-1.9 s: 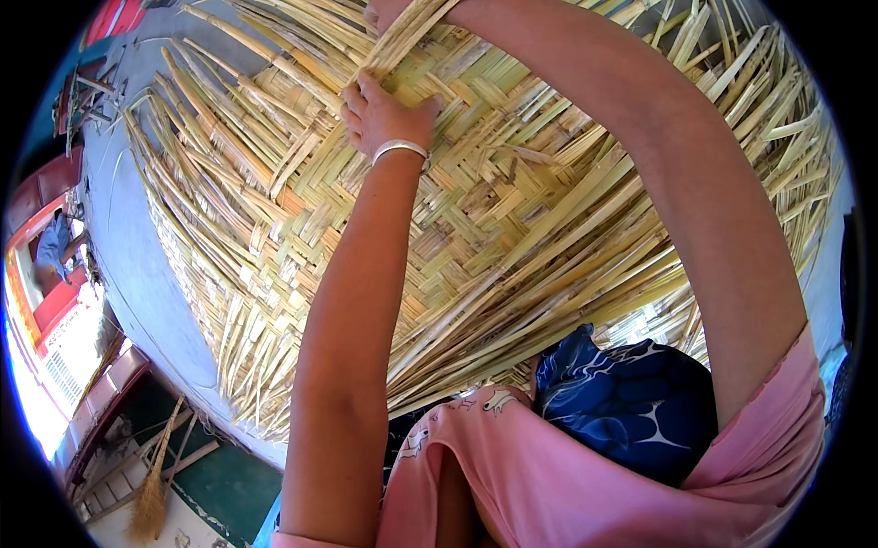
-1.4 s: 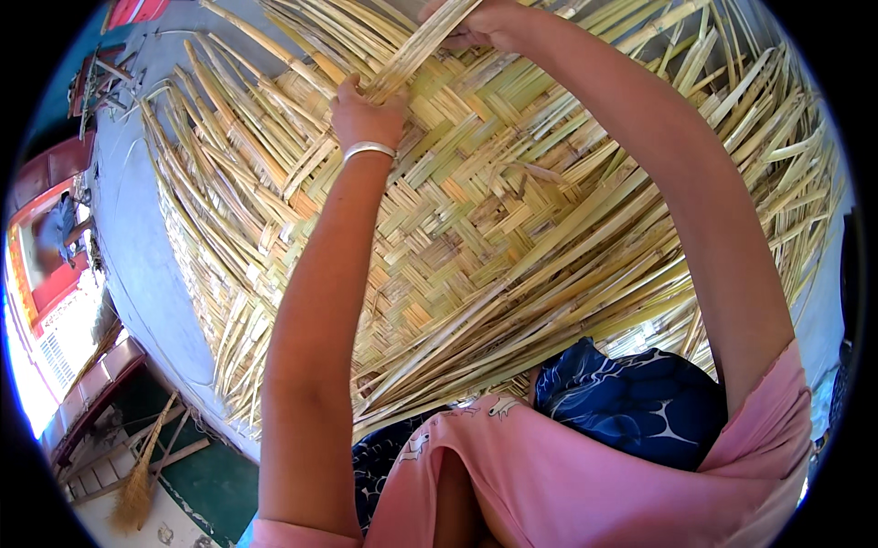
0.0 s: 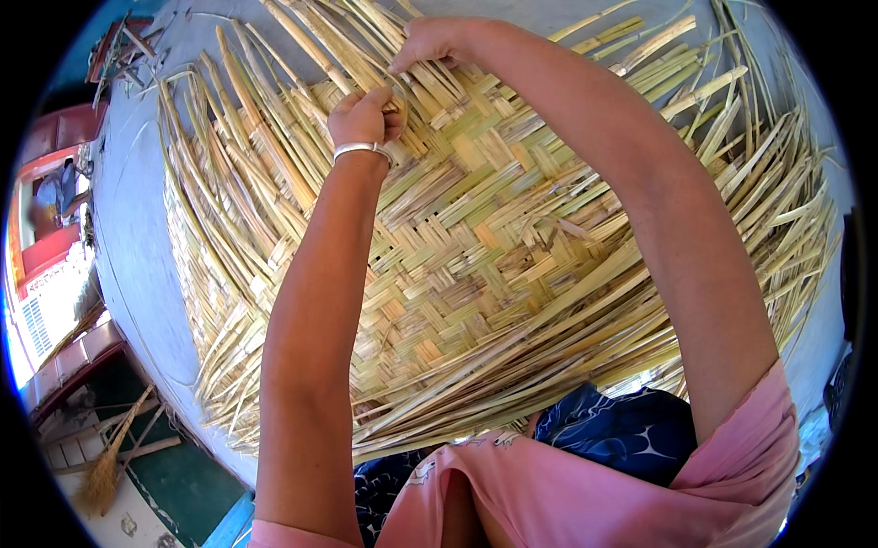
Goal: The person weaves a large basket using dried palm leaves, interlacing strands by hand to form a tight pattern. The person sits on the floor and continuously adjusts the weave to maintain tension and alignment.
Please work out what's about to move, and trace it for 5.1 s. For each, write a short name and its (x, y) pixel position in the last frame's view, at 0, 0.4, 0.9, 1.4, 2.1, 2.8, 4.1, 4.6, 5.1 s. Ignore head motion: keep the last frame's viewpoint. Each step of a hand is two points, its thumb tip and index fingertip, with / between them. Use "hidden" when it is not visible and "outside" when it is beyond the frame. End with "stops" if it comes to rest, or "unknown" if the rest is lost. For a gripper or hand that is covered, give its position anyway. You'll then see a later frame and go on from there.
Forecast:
wide tan palm leaf strip: hidden hidden hidden (493, 65) (490, 70) (524, 50) hidden (551, 27) (551, 27)
left hand: (387, 87)/(388, 93) (405, 91)/(401, 94) (414, 102)/(415, 100) (364, 97)/(358, 87) (419, 150)/(403, 122) (447, 153)/(429, 121) (413, 171)/(364, 161) (436, 162)/(401, 127) (445, 158)/(413, 125)
right hand: (388, 72)/(401, 62) (405, 70)/(400, 62) (408, 18)/(399, 21) (508, 42)/(502, 36) (512, 49)/(504, 43) (491, 70)/(486, 55) (479, 75)/(488, 61) (485, 112)/(475, 99) (569, 42)/(571, 42)

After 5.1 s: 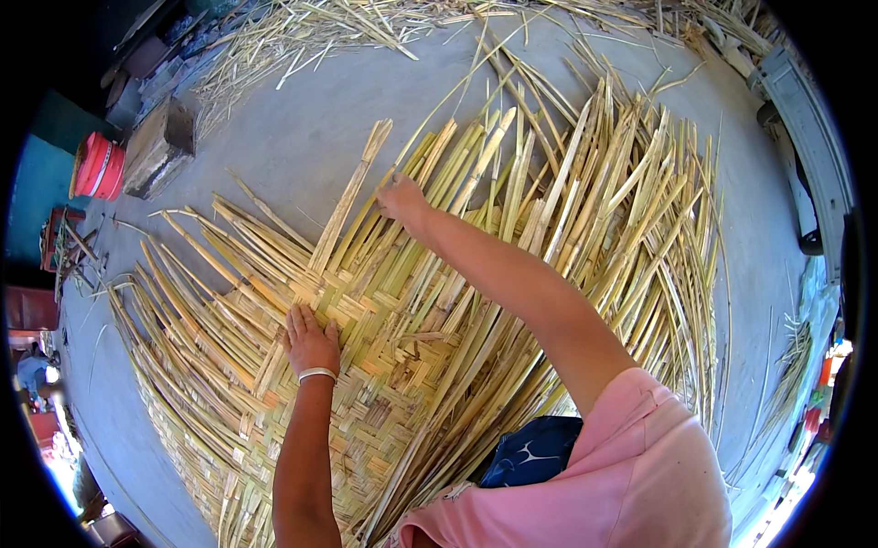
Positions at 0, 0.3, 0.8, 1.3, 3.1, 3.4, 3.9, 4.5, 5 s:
long pale palm leaf strip: (402, 158) (397, 129) (415, 123) (504, 68) hidden (415, 364) (474, 339) (480, 307) (450, 285)
thin yellow-green palm leaf strip: hidden hidden hidden hidden hidden (460, 415) (466, 409) (439, 371) (419, 381)
left hand: (330, 322)/(301, 305) (330, 321)/(301, 305) (330, 316)/(303, 301) (424, 145)/(426, 149) unknown
right hand: (379, 190)/(384, 186) (376, 159)/(377, 159) (420, 105)/(421, 105) (451, 120)/(446, 116) unknown

